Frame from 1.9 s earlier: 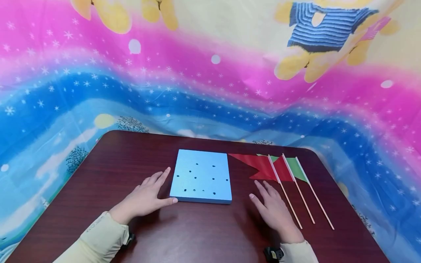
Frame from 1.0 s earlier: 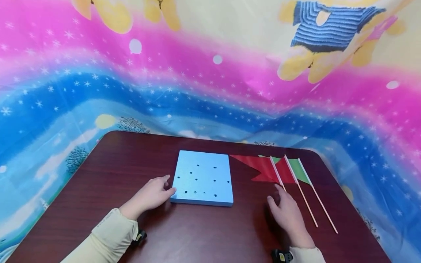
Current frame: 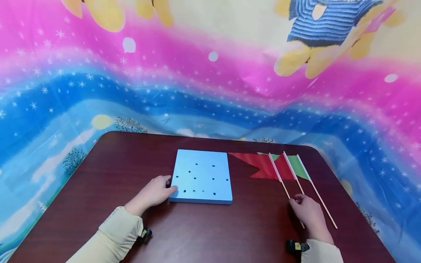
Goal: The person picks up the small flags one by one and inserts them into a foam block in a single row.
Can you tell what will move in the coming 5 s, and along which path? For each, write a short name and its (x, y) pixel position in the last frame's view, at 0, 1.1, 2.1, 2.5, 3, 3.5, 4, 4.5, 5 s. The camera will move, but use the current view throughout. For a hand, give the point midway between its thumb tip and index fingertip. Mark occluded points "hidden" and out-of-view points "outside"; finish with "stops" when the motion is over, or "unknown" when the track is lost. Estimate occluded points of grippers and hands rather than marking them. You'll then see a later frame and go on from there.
red pennant flag on wooden stick: (268, 167) (268, 167) (266, 165) (270, 155) (274, 146) (278, 145) (286, 137) (288, 132) (280, 127)
right hand: (296, 198) (295, 204) (294, 201) (295, 196) (294, 191) (293, 190) (283, 185) (276, 178) (263, 170)

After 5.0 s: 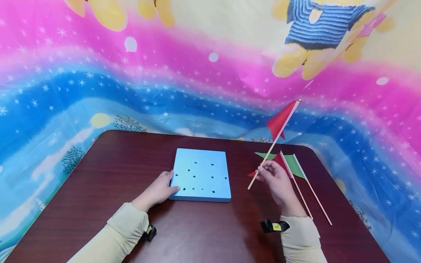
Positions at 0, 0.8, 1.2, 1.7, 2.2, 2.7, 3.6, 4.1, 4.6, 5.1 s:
red pennant flag on wooden stick: (278, 126) (247, 118) (233, 119) (216, 116) (204, 115) (198, 118) (184, 122) (176, 127) (167, 129) (158, 128)
right hand: (261, 168) (236, 164) (224, 162) (208, 158) (197, 154) (190, 155) (181, 158) (178, 162) (176, 163) (177, 165)

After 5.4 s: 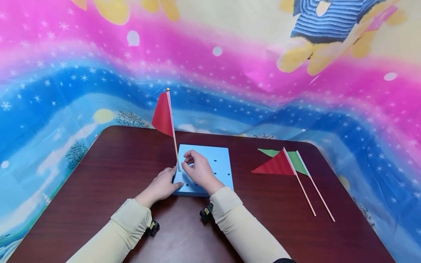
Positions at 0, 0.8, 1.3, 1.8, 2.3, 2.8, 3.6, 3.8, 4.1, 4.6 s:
right hand: (184, 161) (210, 159) (224, 161) (232, 162) (247, 165) (269, 168) (294, 180) (298, 182) (304, 183) (307, 190)

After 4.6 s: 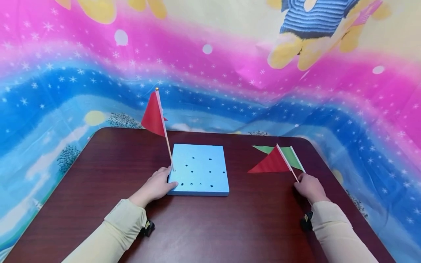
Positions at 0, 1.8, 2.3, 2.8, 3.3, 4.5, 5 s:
red pennant flag on wooden stick: (278, 162) (278, 162) (277, 146) (276, 134) (265, 125) (234, 114) (218, 116)
right hand: (301, 185) (304, 188) (293, 177) (281, 165) (269, 160) (233, 152) (218, 152)

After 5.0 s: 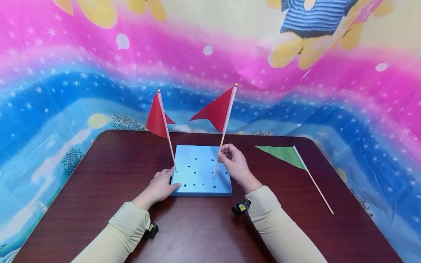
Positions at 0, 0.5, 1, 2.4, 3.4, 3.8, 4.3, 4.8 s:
red pennant flag on wooden stick: (219, 116) (210, 117) (209, 117) (194, 124) (180, 121) stops
right hand: (220, 153) (212, 152) (207, 152) (198, 158) (222, 158) (241, 158) (259, 160) (278, 163)

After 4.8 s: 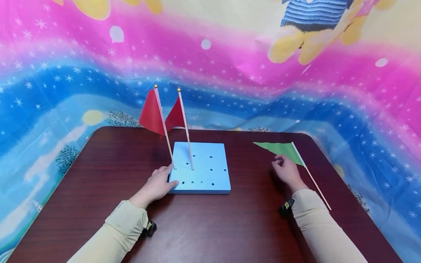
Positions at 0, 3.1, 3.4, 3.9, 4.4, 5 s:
green pennant flag on wooden stick: (291, 153) (301, 148) (297, 139) (293, 126) (277, 117) (259, 114)
right hand: (277, 161) (312, 178) (303, 170) (288, 157) (274, 151) (259, 151)

